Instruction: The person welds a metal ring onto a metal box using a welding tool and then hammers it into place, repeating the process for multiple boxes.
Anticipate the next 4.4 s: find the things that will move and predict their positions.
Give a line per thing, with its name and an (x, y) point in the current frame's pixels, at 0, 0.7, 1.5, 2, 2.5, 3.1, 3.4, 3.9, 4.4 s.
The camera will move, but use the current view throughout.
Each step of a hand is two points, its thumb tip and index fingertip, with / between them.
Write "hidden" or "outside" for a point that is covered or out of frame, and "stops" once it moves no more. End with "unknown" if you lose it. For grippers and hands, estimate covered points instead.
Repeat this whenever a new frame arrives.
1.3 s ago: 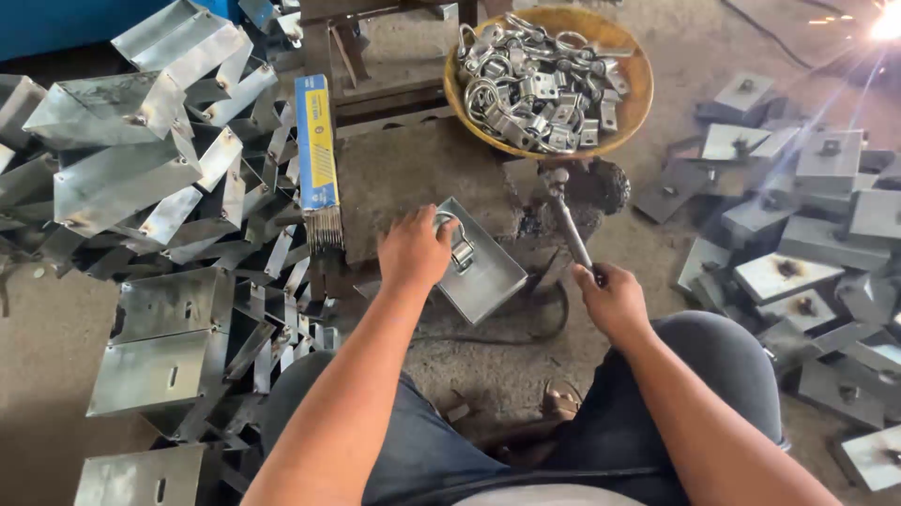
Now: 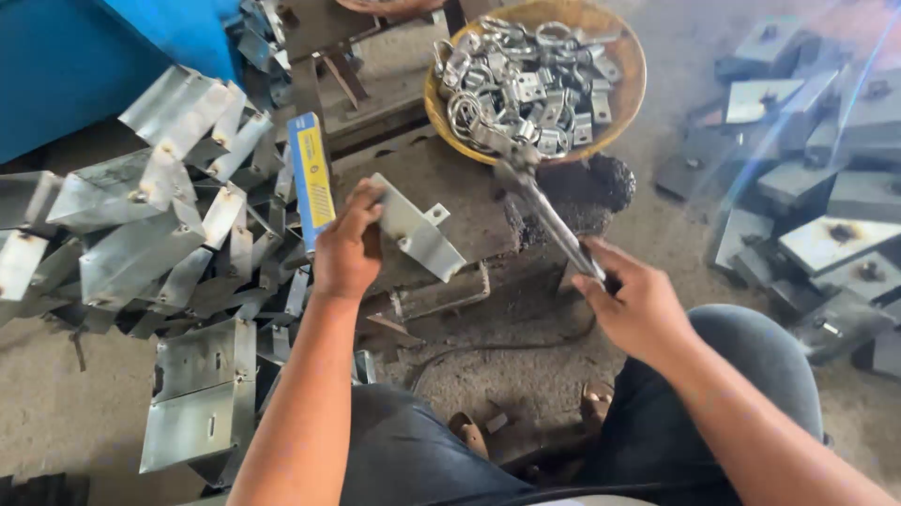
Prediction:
rectangular sheet metal box: (415, 229) (365, 190) (370, 253) (373, 248) (385, 239) (394, 237) stops
metal-handled hammer: (549, 218) (531, 231) (571, 216) (573, 238) stops
welding electrode holder with rod: hidden hidden hidden hidden hidden hidden hidden (549, 246) (503, 245)
metal ring with bracket: (436, 214) (389, 166) (381, 219) (377, 243) (383, 230) (390, 224) (389, 222) (391, 225) (383, 224)
left hand: (372, 215)/(377, 208) (337, 196)/(337, 201) (372, 242)/(364, 238) (377, 242)/(372, 242) (376, 225)/(373, 220) (376, 217)/(375, 216) (379, 223)/(376, 219) (384, 223)/(380, 217) (375, 224)/(374, 220)
right hand: (578, 273)/(586, 236) (572, 275)/(567, 243) (594, 255)/(606, 235) (602, 245)/(610, 234) (847, 390)/(871, 392) (849, 384)/(868, 388) unknown

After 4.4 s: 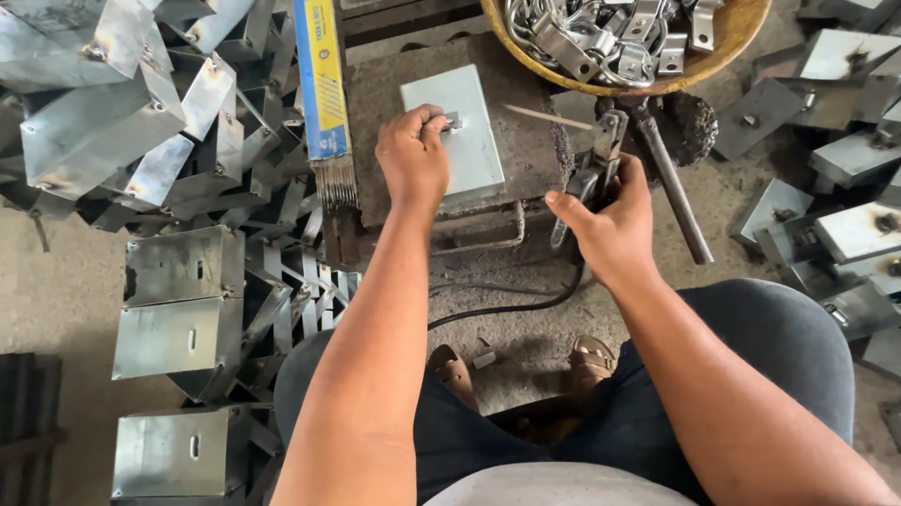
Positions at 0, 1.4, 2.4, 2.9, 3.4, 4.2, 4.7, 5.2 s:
welding electrode holder with rod: (597, 169) (565, 164) (560, 162) (571, 153) (566, 161) (564, 158) (560, 132) (593, 144)
left hand: (438, 120)/(438, 115) (441, 115)/(442, 113) (444, 113)/(447, 114) (440, 113)/(445, 113) (442, 114)/(442, 111) (439, 126)/(424, 103) (433, 104)/(405, 84) (390, 115)/(382, 98)
right hand: (554, 196)/(591, 168) (521, 193)/(562, 145) (522, 194)/(551, 159) (526, 180)/(561, 151) (527, 185)/(554, 151) (526, 182)/(554, 148) (523, 166)/(550, 132) (547, 162)/(577, 126)

